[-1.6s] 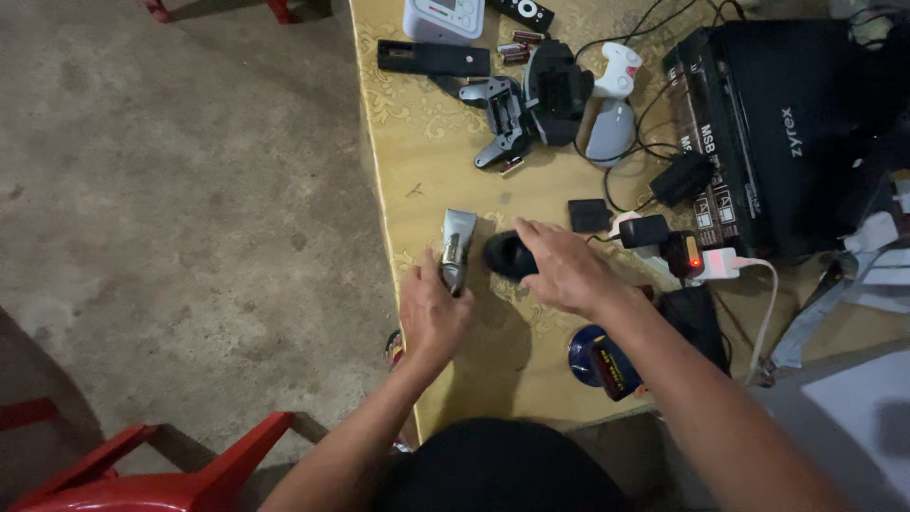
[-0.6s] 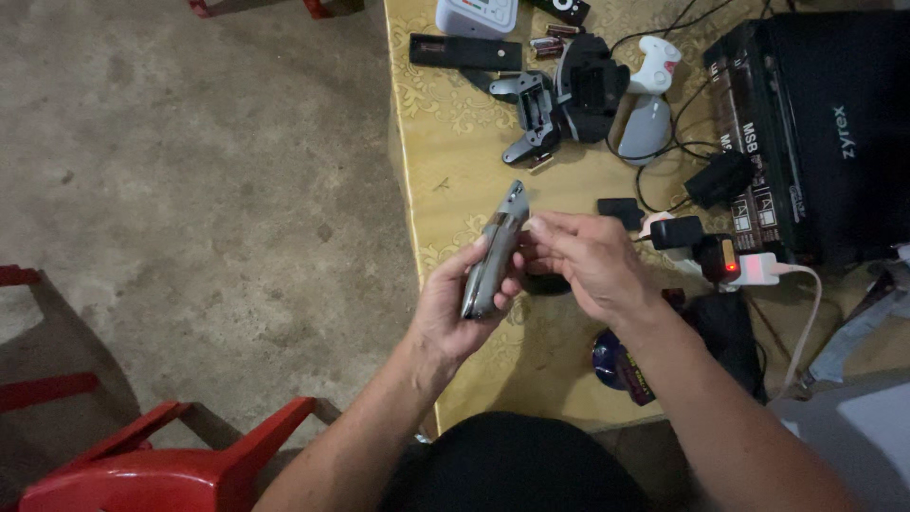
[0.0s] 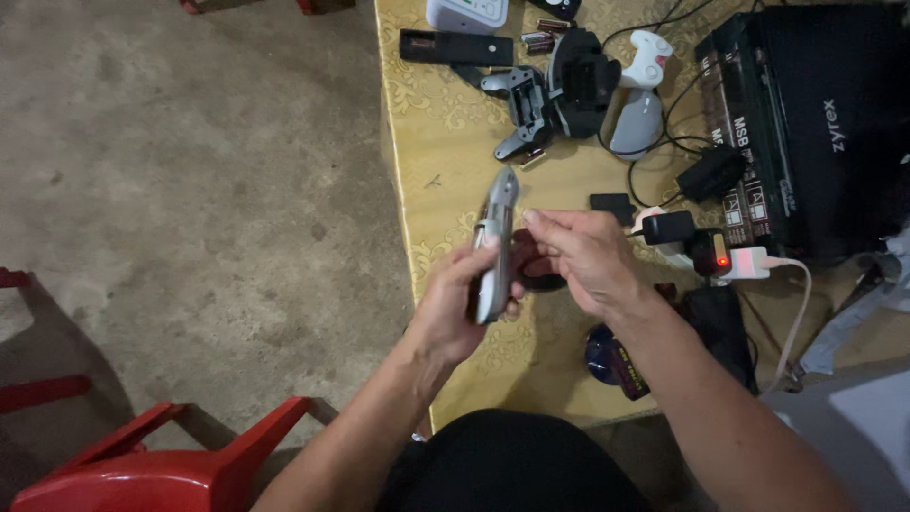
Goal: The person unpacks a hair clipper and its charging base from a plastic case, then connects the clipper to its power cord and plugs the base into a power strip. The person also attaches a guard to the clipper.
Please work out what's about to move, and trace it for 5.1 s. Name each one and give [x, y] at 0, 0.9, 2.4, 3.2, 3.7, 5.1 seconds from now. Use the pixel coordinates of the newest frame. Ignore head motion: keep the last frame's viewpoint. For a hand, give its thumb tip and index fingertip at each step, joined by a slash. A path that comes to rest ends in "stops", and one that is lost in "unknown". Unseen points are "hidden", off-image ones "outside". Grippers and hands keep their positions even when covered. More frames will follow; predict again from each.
silver hair clipper: [495, 245] [550, 187] [573, 250] [574, 252] [528, 234] [528, 243]
left hand: [491, 242]/[510, 240] [526, 264]/[511, 182] [491, 281]/[480, 239] [492, 278]/[482, 242] [505, 277]/[501, 230] [531, 277]/[518, 231]
right hand: [535, 217]/[511, 229] [542, 202]/[542, 191] [575, 273]/[574, 214] [576, 275]/[575, 217] [531, 252]/[523, 224] [527, 273]/[527, 239]

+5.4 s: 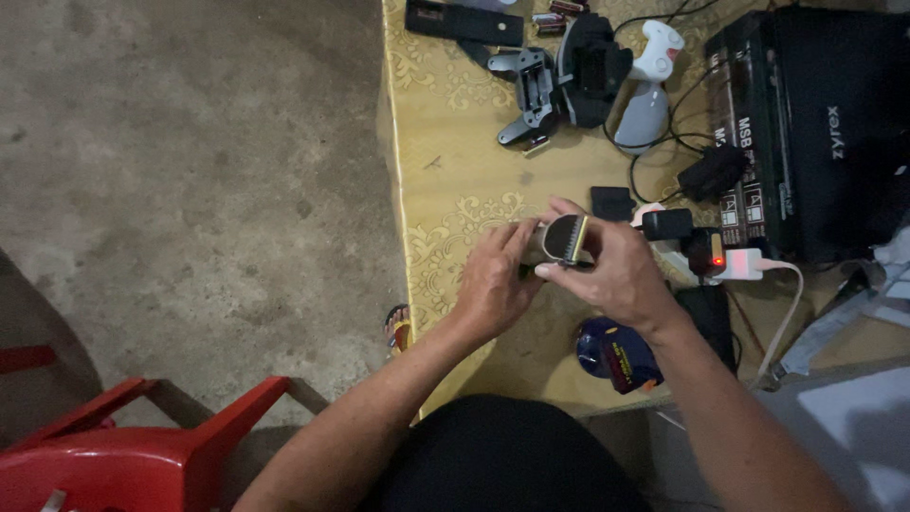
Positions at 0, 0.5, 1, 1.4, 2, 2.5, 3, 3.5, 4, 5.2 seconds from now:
silver hair clipper: [555, 242] [560, 238] [560, 236] [536, 245] [594, 177] [582, 197] [576, 203] [573, 207] [545, 211] [545, 207]
black charging base: [530, 258] [526, 250] [528, 249] [533, 243] [540, 235] [540, 235] [540, 235] [540, 235] [525, 243] [535, 241]
left hand: [540, 275]/[532, 219] [519, 280]/[504, 216] [521, 275]/[506, 223] [538, 276]/[515, 232] [481, 245]/[457, 200] [488, 253]/[465, 219] [488, 254]/[471, 221] [491, 254]/[477, 223] [507, 254]/[499, 212] [524, 254]/[506, 203]
right hand: [541, 272]/[550, 208] [553, 264]/[550, 216] [557, 265]/[552, 221] [538, 272]/[539, 241] [592, 207]/[591, 168] [579, 226]/[579, 183] [574, 232]/[570, 192] [569, 236]/[567, 197] [544, 237]/[540, 201] [542, 228]/[542, 208]

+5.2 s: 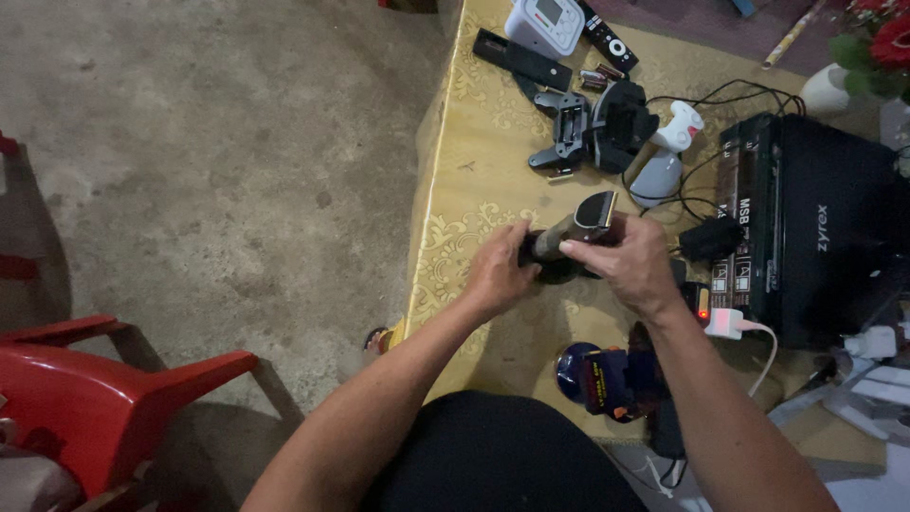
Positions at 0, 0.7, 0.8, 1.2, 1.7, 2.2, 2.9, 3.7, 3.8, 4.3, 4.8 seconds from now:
silver hair clipper: [573, 229] [572, 225] [573, 221] [586, 233] [592, 227] [589, 224] [579, 210] [602, 208] [598, 214] stops
left hand: [536, 271]/[529, 222] [547, 265]/[544, 216] [546, 266]/[546, 217] [541, 266]/[541, 220] [538, 263]/[541, 221] [557, 261]/[556, 216] [557, 259]/[556, 221] [543, 262]/[541, 224] [541, 261]/[536, 222] [532, 257]/[530, 220] [549, 254]/[541, 213]
right hand: [567, 246]/[570, 229] [565, 246]/[569, 227] [565, 245]/[571, 224] [578, 249]/[588, 221] [587, 246]/[595, 219] [585, 247]/[590, 220] [574, 224]/[577, 211] [587, 222]/[599, 211] [588, 223]/[599, 212] [584, 225]/[590, 216] [589, 222]/[595, 204]

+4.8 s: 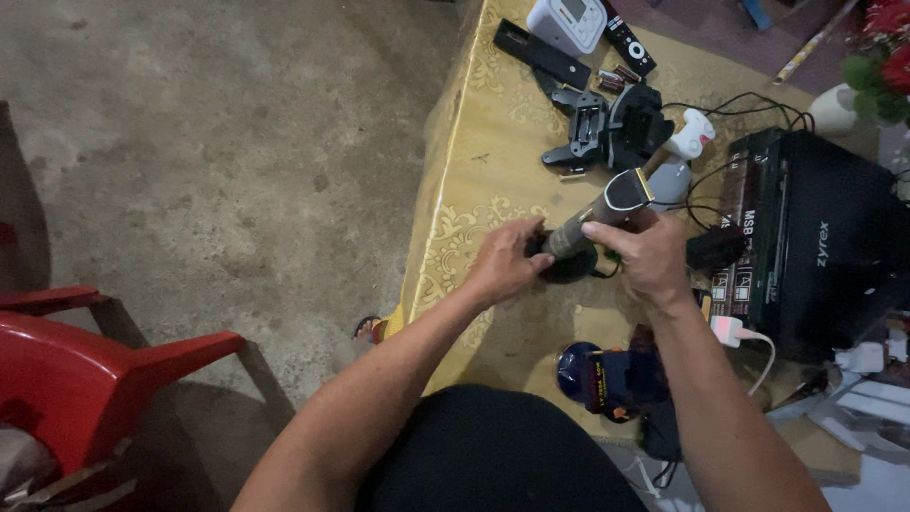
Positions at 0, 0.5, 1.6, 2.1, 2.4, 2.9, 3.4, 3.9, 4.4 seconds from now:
silver hair clipper: [594, 218] [619, 218] [629, 235] [624, 241] [619, 237] [619, 217] stops
left hand: [548, 260]/[541, 219] [573, 276]/[576, 228] [579, 295]/[584, 254] [564, 294]/[573, 254] [567, 289]/[575, 250] [582, 290]/[586, 253] [582, 291]/[585, 247] [584, 299]/[579, 234] [582, 299]/[582, 243]
right hand: [590, 230]/[597, 213] [629, 234]/[629, 194] [644, 246]/[633, 204] [637, 251]/[631, 214] [629, 247]/[627, 209] [603, 240]/[598, 225] [604, 242]/[598, 226] [630, 225]/[608, 218] [609, 235]/[604, 219]

